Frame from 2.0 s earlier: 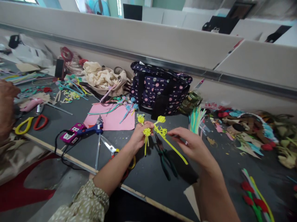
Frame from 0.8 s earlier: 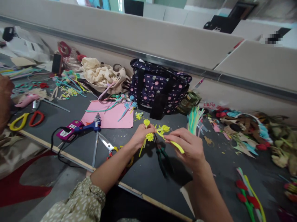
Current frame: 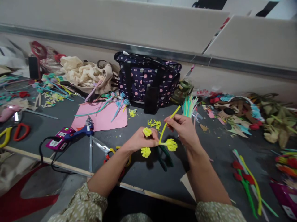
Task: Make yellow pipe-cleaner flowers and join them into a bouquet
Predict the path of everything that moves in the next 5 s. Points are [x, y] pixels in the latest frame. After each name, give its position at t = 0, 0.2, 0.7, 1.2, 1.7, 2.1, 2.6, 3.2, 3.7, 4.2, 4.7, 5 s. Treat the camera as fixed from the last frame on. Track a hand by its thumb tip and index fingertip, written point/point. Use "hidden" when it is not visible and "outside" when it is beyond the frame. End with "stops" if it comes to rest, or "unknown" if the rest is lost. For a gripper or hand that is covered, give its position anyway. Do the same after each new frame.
bunch of yellow pipe-cleaner flowers: [156, 142] [153, 135] [149, 131] [149, 131] [149, 129] [149, 128] [149, 128] [153, 125] [156, 122] [159, 122] [150, 124] [151, 124]
left hand: [159, 144]/[157, 145] [157, 137]/[154, 138] [155, 134]/[150, 136] [155, 134]/[153, 135] [153, 129]/[152, 130] [151, 127]/[151, 128] [150, 127]/[150, 129] [154, 131]/[155, 128] [154, 129]/[152, 131] [157, 133]/[154, 130] [153, 126]/[151, 125] [153, 126]/[150, 125]
right hand: [166, 119]/[167, 123] [170, 118]/[170, 113] [160, 129]/[155, 125] [159, 129]/[155, 127] [158, 128]/[157, 129] [155, 128]/[155, 127] [154, 127]/[154, 127] [162, 119]/[162, 121] [160, 120]/[161, 122] [164, 117]/[163, 120] [156, 122]/[154, 124] [156, 124]/[153, 125]

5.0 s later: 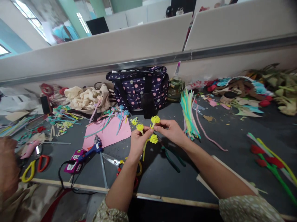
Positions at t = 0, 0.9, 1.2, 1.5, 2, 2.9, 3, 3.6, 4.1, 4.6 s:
bunch of yellow pipe-cleaner flowers: [150, 129] [146, 129] [145, 129] [147, 131] [160, 143] [151, 138] [150, 138] [147, 132] [149, 133] [145, 129]
left hand: [152, 131]/[151, 130] [148, 128]/[145, 130] [147, 129]/[145, 130] [149, 131]/[148, 132] [158, 144]/[160, 146] [154, 139]/[153, 140] [155, 140]/[153, 140] [150, 132]/[148, 134] [149, 132]/[148, 132] [148, 129]/[146, 131]
right hand: [155, 127]/[153, 129] [159, 135]/[152, 137] [160, 134]/[153, 135] [160, 136]/[154, 137] [162, 129]/[163, 132] [159, 129]/[152, 127] [158, 129]/[152, 128] [159, 126]/[158, 130] [159, 132]/[159, 136] [171, 127]/[165, 126]

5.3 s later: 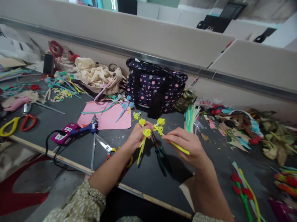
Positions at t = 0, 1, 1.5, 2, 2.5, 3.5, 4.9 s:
bunch of yellow pipe-cleaner flowers: [151, 128] [162, 146] [158, 142] [156, 139] [154, 132] [154, 131] [161, 145]
left hand: [154, 127]/[152, 128] [164, 148]/[162, 149] [160, 145]/[158, 144] [161, 143]/[159, 142] [158, 131]/[157, 134] [158, 130]/[156, 131] [163, 146]/[163, 149]
right hand: [170, 142]/[162, 139] [179, 129]/[178, 124] [168, 134]/[160, 134] [168, 132]/[163, 132] [166, 132]/[163, 135] [166, 137]/[164, 138] [177, 133]/[175, 132]

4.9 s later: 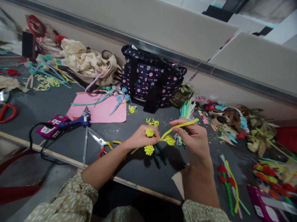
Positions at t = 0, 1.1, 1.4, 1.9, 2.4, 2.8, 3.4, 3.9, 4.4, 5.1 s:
bunch of yellow pipe-cleaner flowers: [156, 140] [149, 130] [150, 132] [148, 126] [149, 126] [148, 124] [146, 122] [146, 124] [158, 142] [155, 138]
left hand: [158, 141]/[158, 143] [154, 131]/[152, 132] [156, 134]/[154, 134] [152, 124]/[151, 126] [149, 123]/[149, 125] [152, 122]/[151, 123] [150, 120]/[149, 121] [150, 122]/[148, 124] [162, 142]/[161, 146] [162, 140]/[159, 141]
right hand: [173, 128]/[171, 127] [172, 119]/[172, 112] [165, 124]/[159, 118] [164, 124]/[160, 124] [160, 131]/[159, 134] [163, 128]/[161, 131] [166, 137]/[156, 135] [162, 140]/[155, 141] [172, 130]/[171, 132] [176, 128]/[168, 128]

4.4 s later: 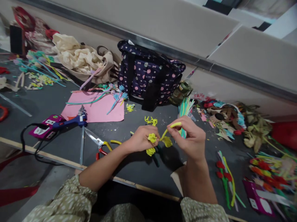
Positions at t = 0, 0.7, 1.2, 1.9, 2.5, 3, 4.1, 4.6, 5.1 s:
bunch of yellow pipe-cleaner flowers: [157, 141] [153, 137] [152, 136] [148, 127] [147, 125] [147, 123] [147, 125] [158, 146] [154, 138]
left hand: [160, 141]/[159, 145] [160, 139]/[158, 140] [158, 138]/[156, 138] [151, 123]/[151, 126] [150, 122]/[151, 122] [150, 120]/[150, 120] [150, 123]/[149, 125] [162, 146]/[161, 150] [161, 139]/[158, 141]
right hand: [170, 128]/[170, 131] [174, 127]/[167, 127] [163, 127]/[157, 126] [159, 128]/[156, 130] [158, 128]/[154, 130] [158, 129]/[156, 125] [161, 136]/[153, 132] [169, 125]/[168, 129] [176, 125]/[171, 120]

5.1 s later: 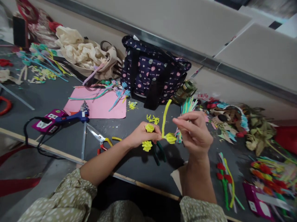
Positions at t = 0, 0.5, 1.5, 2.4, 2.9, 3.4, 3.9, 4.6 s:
bunch of yellow pipe-cleaner flowers: [156, 137] [155, 134] [149, 123] [149, 122] [154, 129] [160, 143] [158, 138] [149, 124]
left hand: [164, 138]/[160, 140] [162, 136]/[160, 136] [154, 119]/[153, 121] [153, 120]/[152, 122] [157, 129]/[156, 132] [165, 144]/[164, 147] [165, 141]/[162, 142] [156, 122]/[154, 124]
right hand: [180, 125]/[175, 120] [170, 124]/[163, 122] [160, 128]/[157, 127] [166, 128]/[161, 125] [168, 132]/[165, 133] [171, 122]/[171, 119] [174, 124]/[165, 123] [168, 122]/[163, 122]

